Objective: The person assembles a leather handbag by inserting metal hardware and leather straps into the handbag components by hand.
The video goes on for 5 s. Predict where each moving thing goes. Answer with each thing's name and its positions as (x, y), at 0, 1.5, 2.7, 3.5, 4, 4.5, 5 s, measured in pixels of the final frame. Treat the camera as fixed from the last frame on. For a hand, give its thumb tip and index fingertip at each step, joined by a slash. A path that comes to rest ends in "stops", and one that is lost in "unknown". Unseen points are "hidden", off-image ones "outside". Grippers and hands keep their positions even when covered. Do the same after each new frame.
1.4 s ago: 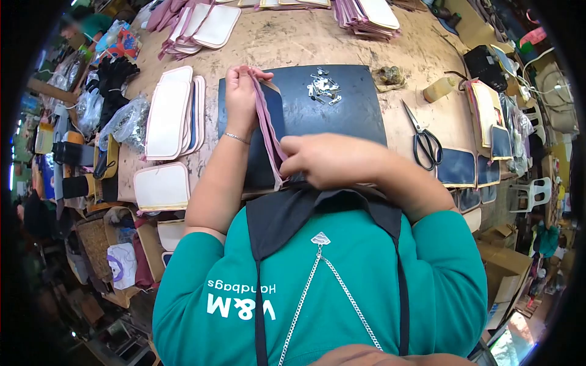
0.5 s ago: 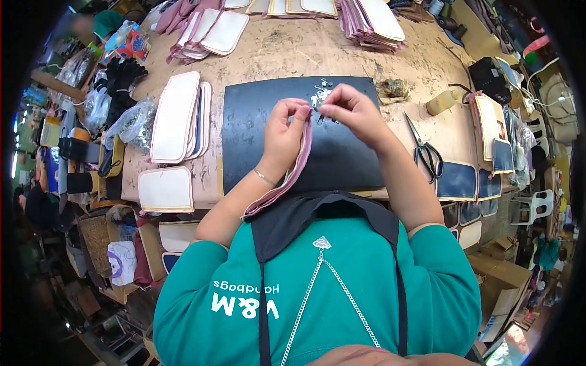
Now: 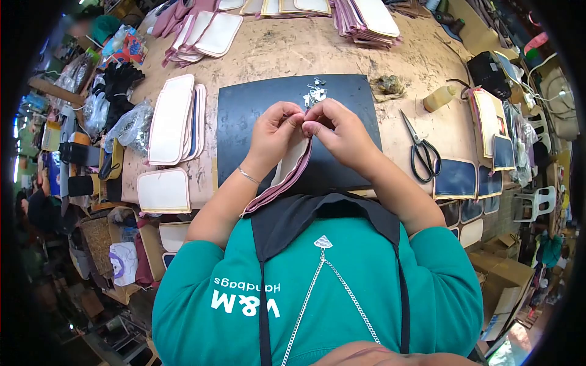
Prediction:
cream and navy pouch with pink zipper: (287, 170) (283, 165) (261, 164) (270, 165) (266, 168) stops
metal zipper slider: (306, 117) (299, 116) (292, 117) (293, 126) (291, 126) (286, 118) (287, 118)
left hand: (299, 119)/(300, 118) (294, 110)/(285, 108) (283, 115)/(285, 107) (287, 123)/(289, 118) (282, 121)/(286, 115) (282, 119)/(277, 118) (282, 121)/(273, 121)
right hand: (308, 127)/(309, 122) (306, 111)/(306, 107) (298, 119)/(298, 119) (301, 127)/(301, 125) (297, 121)/(300, 117) (290, 119)/(299, 109) (291, 119)/(293, 107)

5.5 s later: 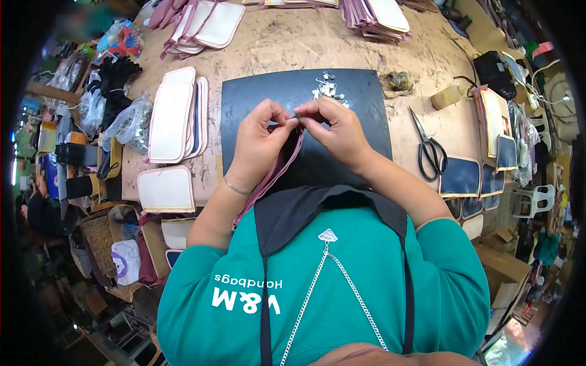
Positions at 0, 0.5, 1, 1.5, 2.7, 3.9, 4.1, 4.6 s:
cream and navy pouch with pink zipper: (277, 168) (274, 171) (278, 169) (269, 171) (270, 169) (312, 131) stops
metal zipper slider: (298, 120) (296, 120) (293, 119) (291, 119) (291, 118) (301, 72) stops
left hand: (295, 122)/(285, 124) (293, 123)/(274, 130) (292, 120)/(280, 124) (285, 123)/(279, 113) (284, 111)/(275, 108) (297, 74)/(286, 66) (299, 75)/(284, 74) (296, 78)/(282, 80)
right hand: (307, 121)/(301, 111) (305, 122)/(301, 114) (301, 126)/(299, 116) (296, 121)/(298, 107) (290, 129)/(288, 109) (304, 72)/(306, 64) (306, 74)/(309, 65) (305, 77)/(303, 66)

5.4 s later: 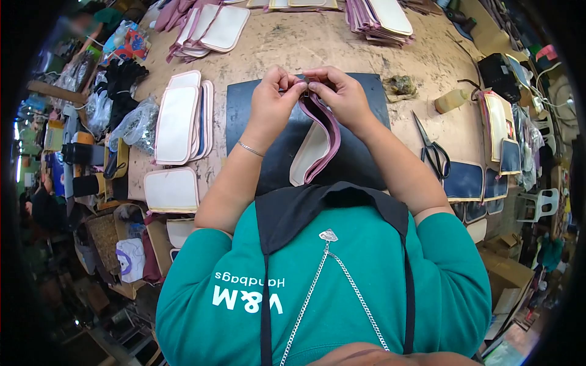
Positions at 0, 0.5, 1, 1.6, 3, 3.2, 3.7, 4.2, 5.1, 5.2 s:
cream and navy pouch with pink zipper: (318, 140) (318, 141) (318, 140) (326, 144) (321, 138) (318, 144) (309, 138) (183, 108) (179, 112) (179, 112)
cream and navy pouch with pink zipper: (390, 16) (390, 16) (390, 16) (390, 16) (390, 16) (390, 16) (390, 16) (386, 9) (333, 128) (310, 142)
metal zipper slider: (306, 84) (305, 88) (302, 93) hidden (302, 128) (306, 135) (330, 131) hidden hidden hidden
left hand: (302, 85)/(286, 89) (301, 86)/(284, 89) (297, 85)/(293, 77) (298, 89)/(299, 87) (295, 122)/(297, 132) (294, 132)/(290, 144) (278, 133)/(274, 120) (177, 126)/(157, 113) (286, 70)/(292, 57) (292, 63)/(302, 59)
right hand: (312, 85)/(305, 73) (310, 87)/(305, 78) (308, 88)/(303, 85) (297, 96)/(296, 91) (308, 131)/(308, 126) (313, 137)/(314, 137) (344, 133)/(341, 130) (379, 33)/(375, 16) (333, 27)/(316, 35) (302, 56)/(288, 58)

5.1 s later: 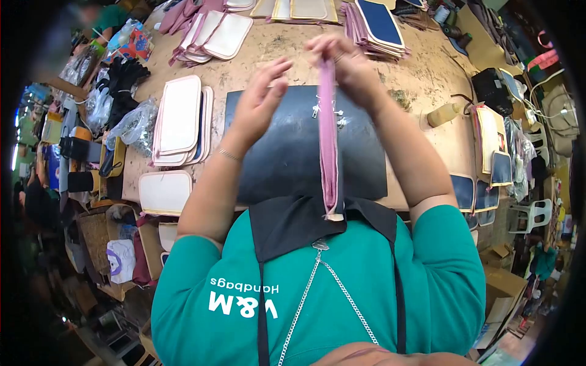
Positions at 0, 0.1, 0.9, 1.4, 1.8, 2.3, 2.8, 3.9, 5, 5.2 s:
cream and navy pouch with pink zipper: (329, 137) (306, 150) (316, 151) (316, 156) (279, 149) stops
metal zipper slider: hidden hidden hidden hidden hidden (339, 106) (293, 89) (296, 91) (294, 91) (290, 91)
left hand: (287, 81)/(292, 69) (292, 74)/(302, 71) (282, 78)/(284, 82) (284, 78)/(285, 83) (285, 83)/(287, 85) (290, 89)/(291, 83) (286, 91)/(287, 86) (291, 90)/(289, 75) (288, 91)/(290, 82) (282, 90)/(286, 82)
right hand: (333, 41)/(317, 48) (302, 68)/(289, 69) (296, 106)/(288, 91) (295, 128)/(298, 126) (314, 133)/(312, 119) (341, 111)/(341, 105) (295, 92)/(296, 87) (300, 91)/(297, 84) (295, 94)/(293, 88) (295, 91)/(293, 91)

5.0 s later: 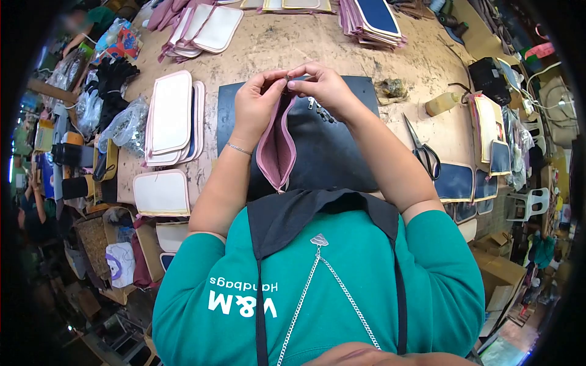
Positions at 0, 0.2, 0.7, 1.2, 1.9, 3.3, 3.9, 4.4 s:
cream and navy pouch with pink zipper: (277, 142) (275, 141) (270, 143) (271, 146) (272, 151) stops
metal zipper slider: (288, 82) (285, 82) (285, 91) (287, 91) (293, 94) (294, 98) (290, 102) (288, 99)
left hand: (283, 82)/(284, 72) (277, 82)/(280, 73) (281, 86)/(282, 78) (282, 87)/(282, 81) (289, 89)/(282, 84) (287, 91)/(274, 98) (282, 91)/(277, 96) (276, 86)/(277, 82)
right hand: (291, 85)/(288, 79) (290, 82)/(288, 82) (289, 86)/(292, 85) (293, 88)/(294, 86) (294, 88)/(302, 79) (300, 89)/(294, 80) (297, 94)/(292, 89) (286, 90)/(281, 84)

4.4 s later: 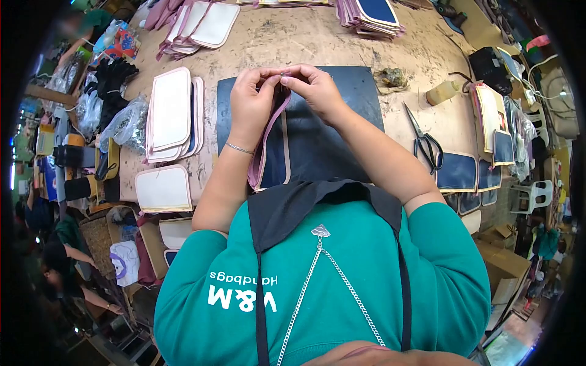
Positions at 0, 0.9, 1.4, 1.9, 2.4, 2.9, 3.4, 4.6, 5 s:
left hand: (273, 77)/(275, 73) (273, 77)/(274, 78) (275, 79)/(275, 81) (273, 73)/(274, 72) (280, 74)/(279, 73) (281, 76)/(281, 74) (281, 74)/(284, 71) (285, 79)/(284, 77) (279, 78)/(282, 77)

